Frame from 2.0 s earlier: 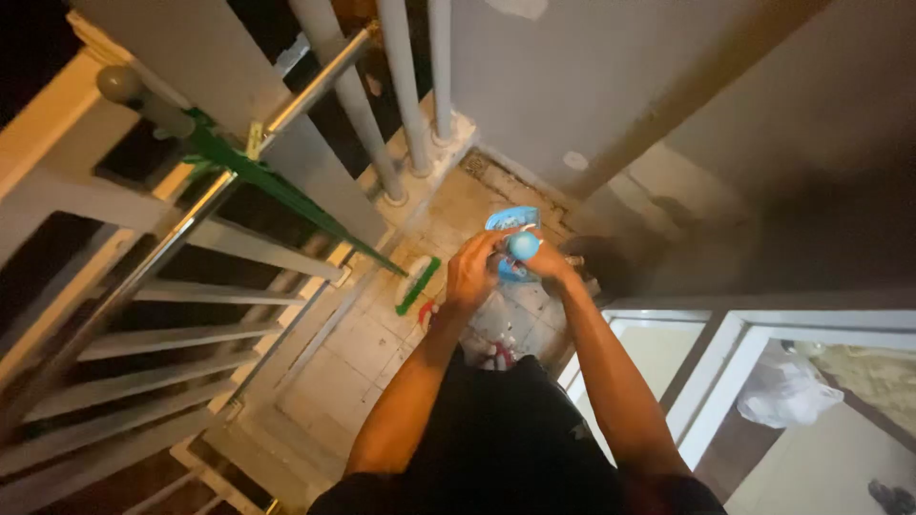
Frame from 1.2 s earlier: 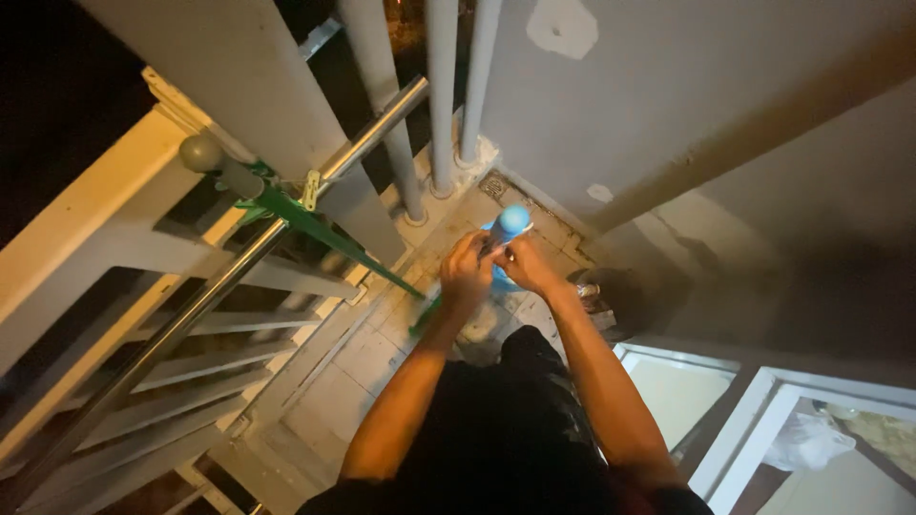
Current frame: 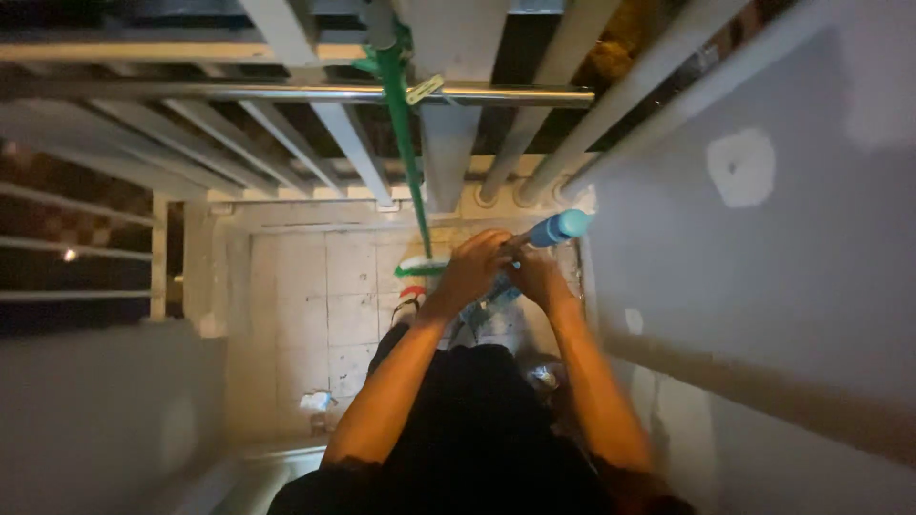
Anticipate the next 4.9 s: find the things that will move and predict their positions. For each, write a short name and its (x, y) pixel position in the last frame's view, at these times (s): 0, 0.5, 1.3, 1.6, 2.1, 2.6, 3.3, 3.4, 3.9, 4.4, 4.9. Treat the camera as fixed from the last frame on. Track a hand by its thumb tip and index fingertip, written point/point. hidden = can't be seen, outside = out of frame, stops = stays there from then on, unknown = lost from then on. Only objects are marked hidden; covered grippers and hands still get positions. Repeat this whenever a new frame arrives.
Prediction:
blue long-handled dustpan: (515, 260) (480, 259) (397, 253) (365, 259) (325, 269) (293, 279) (284, 286) (283, 283) (286, 271) (287, 265) (287, 264)
left hand: (508, 260)/(509, 237) (468, 265)/(456, 246) (331, 273)/(320, 261) (272, 283)/(258, 270) (226, 293)/(204, 279) (216, 269)/(178, 254) (204, 250)/(175, 234) (204, 249)/(179, 230) (210, 235)/(188, 219) (210, 225)/(197, 214) (214, 222)/(198, 209)
right hand: (506, 263)/(503, 252) (471, 268)/(472, 261) (353, 276)/(356, 277) (318, 281)/(317, 274) (260, 286)/(251, 282) (237, 262)/(236, 258) (226, 258)/(219, 247) (229, 255)/(223, 244) (226, 239)/(224, 234) (231, 229)/(231, 227) (218, 224)/(208, 222)

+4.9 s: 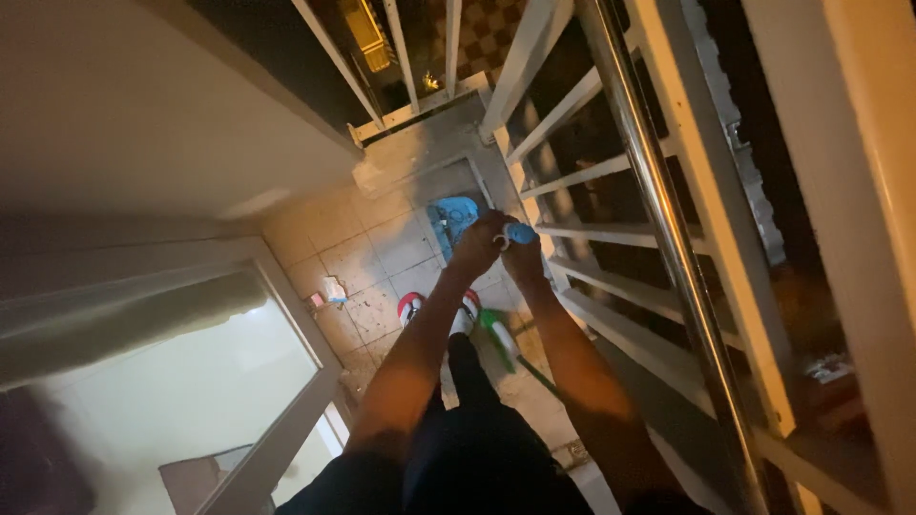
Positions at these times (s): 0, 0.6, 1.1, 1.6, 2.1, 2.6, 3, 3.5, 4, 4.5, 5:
blue long-handled dustpan: (458, 225) (454, 219) (459, 247) stops
green broom with grey grip: (535, 373) (535, 373) (535, 373) (535, 373) (535, 373) (535, 373) (535, 373) (638, 420) (602, 382) (554, 347) (488, 313)
left hand: (503, 240)/(512, 220) (495, 238)/(497, 214) (463, 287)/(454, 249) (499, 387)/(509, 363) outside/(575, 504) outside outside outside outside outside/(551, 505) (438, 480)/(438, 467)
right hand: (500, 234)/(497, 220) (491, 236)/(505, 226) (494, 297)/(513, 277) (515, 380)/(542, 355) (571, 508)/(605, 493) outside outside outside outside outside outside

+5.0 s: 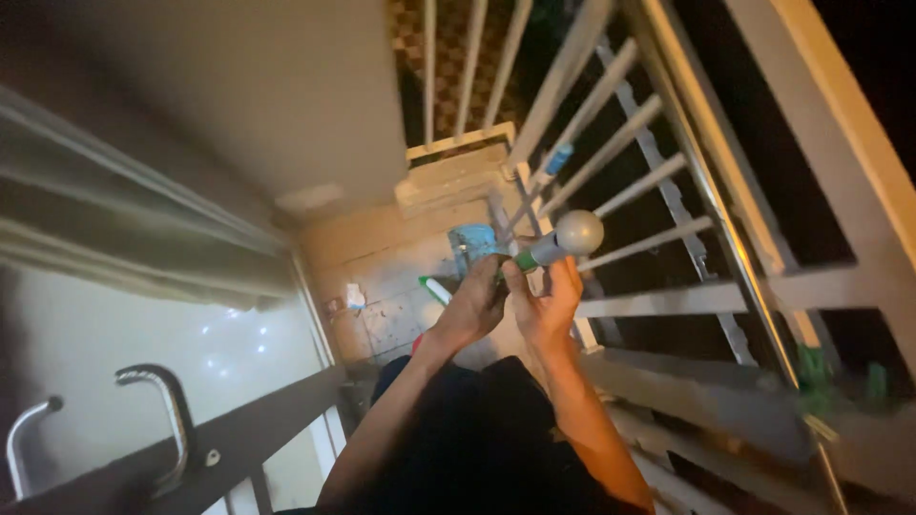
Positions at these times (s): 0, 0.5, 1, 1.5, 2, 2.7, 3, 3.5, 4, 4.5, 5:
green broom with grey grip: (518, 263) (473, 251) (433, 251) (417, 257) (401, 263) (356, 275) (354, 274) (377, 270) (385, 276) (380, 277) (360, 274)
crumpled white and blue wrapper: (353, 296) (353, 296) (353, 296) (353, 296) (353, 296) (353, 296) (353, 296) (353, 296) (330, 296) (340, 294) (340, 294)
left hand: (508, 285)/(512, 265) (470, 271)/(459, 251) (439, 251)/(428, 230) (430, 255)/(425, 252) (410, 253)/(408, 266) (360, 266)/(359, 271) (356, 270)/(352, 261) (375, 268)/(374, 266) (386, 279)/(384, 275) (376, 271)/(372, 270) (358, 269)/(352, 267)
right hand: (508, 264)/(524, 245) (446, 253)/(461, 223) (416, 246)/(418, 230) (421, 251)/(414, 229) (403, 252)/(398, 225) (344, 267)/(339, 268) (333, 259)/(333, 258) (356, 254)/(356, 248) (356, 266)/(357, 260) (358, 269)/(356, 256) (341, 260)/(341, 254)

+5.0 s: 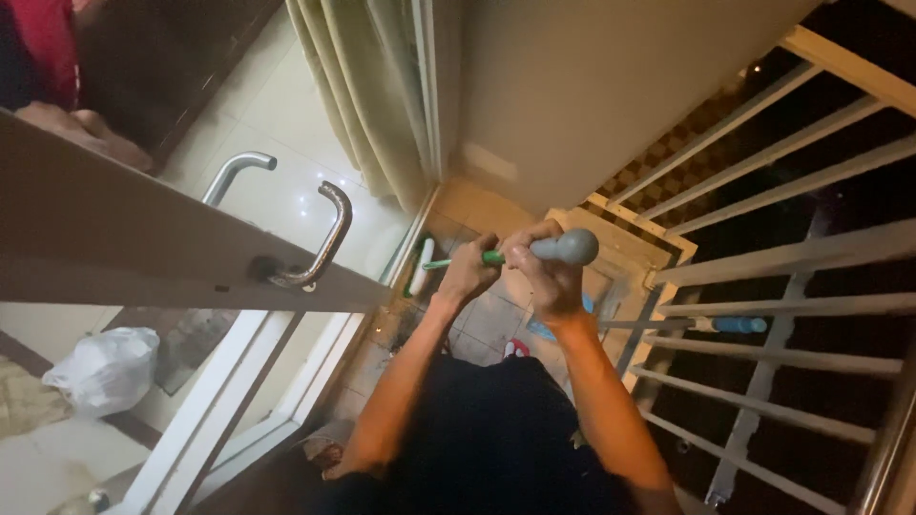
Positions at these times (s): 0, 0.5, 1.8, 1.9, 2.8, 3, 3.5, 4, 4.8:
green broom with grey grip: (492, 257) (520, 269) (569, 281) (570, 279) (520, 239) (508, 234) (482, 229) (466, 247) (490, 249)
left hand: (499, 255)/(495, 250) (528, 256)/(517, 262) (568, 285)/(569, 268) (571, 280)/(569, 270) (528, 243)/(527, 228) (517, 237)/(518, 226) (503, 239)/(502, 233) (488, 250)/(487, 245) (500, 249)/(503, 245)
right hand: (520, 250)/(524, 245) (553, 262)/(556, 258) (613, 272)/(621, 263) (613, 271)/(621, 264) (540, 241)/(543, 241) (521, 229)/(520, 236) (482, 222)/(489, 238) (465, 233)/(468, 248) (504, 237)/(505, 254)

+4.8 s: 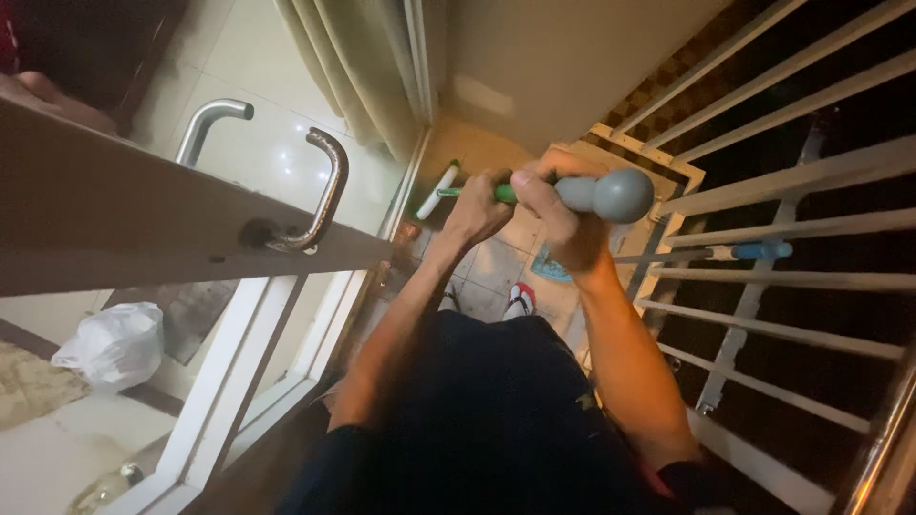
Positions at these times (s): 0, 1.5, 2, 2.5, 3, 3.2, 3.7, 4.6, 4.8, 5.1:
green broom with grey grip: (504, 193) (487, 233) (491, 233) (478, 218) (488, 207) (492, 205) (525, 210) (569, 219) (571, 222) (552, 236)
small orange wrapper: (408, 232) (409, 257) (410, 257) hidden hidden hidden (418, 230) stops
left hand: (511, 193)/(514, 187) (495, 227)/(492, 231) (488, 220)/(487, 209) (481, 222)/(477, 213) (495, 207)/(497, 201) (501, 205)/(498, 197) (525, 211)/(522, 206) (566, 214)/(568, 201) (561, 215)/(559, 208) (541, 227)/(539, 223)
right hand: (524, 178)/(526, 197) (493, 230)/(499, 244) (506, 220)/(521, 237) (495, 204)/(499, 219) (503, 190)/(508, 208) (510, 190)/(513, 204) (549, 192)/(559, 207) (608, 201)/(627, 217) (623, 204)/(651, 222) (604, 225)/(629, 236)

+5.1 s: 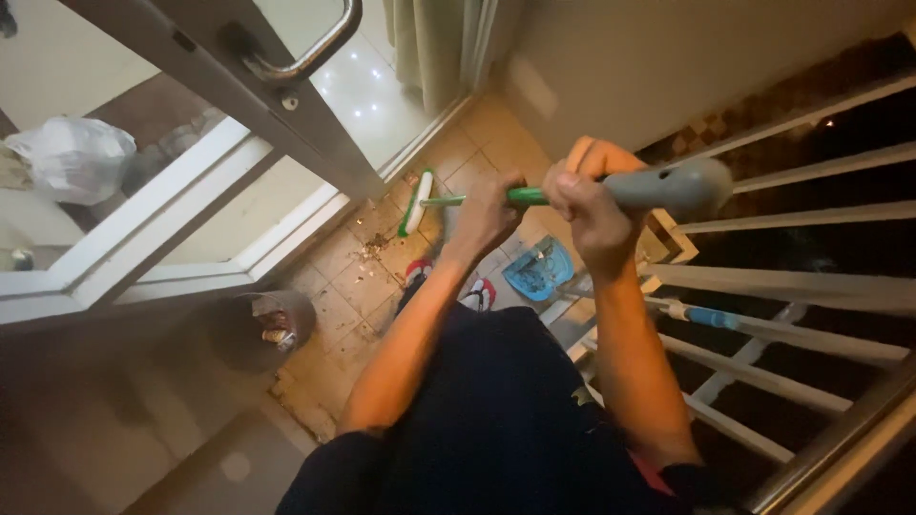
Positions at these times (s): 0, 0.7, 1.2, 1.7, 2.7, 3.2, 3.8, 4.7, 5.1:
green broom with grey grip: (524, 196) (504, 191) (517, 211) (516, 213) (552, 205) (576, 199) (572, 203) (497, 208) (492, 219)
left hand: (522, 198)/(522, 194) (506, 199)/(515, 193) (534, 228)/(532, 214) (517, 227)/(528, 219) (541, 212)/(537, 208) (574, 205)/(566, 200) (572, 205)/(567, 198) (498, 215)/(502, 209) (500, 224)/(499, 220)
right hand: (570, 177)/(589, 200) (531, 166)/(553, 198) (540, 192)/(553, 219) (566, 214)/(570, 209) (621, 161)/(627, 193) (640, 149)/(650, 183) (625, 152)/(637, 184) (538, 163)/(547, 193) (537, 178)/(542, 208)

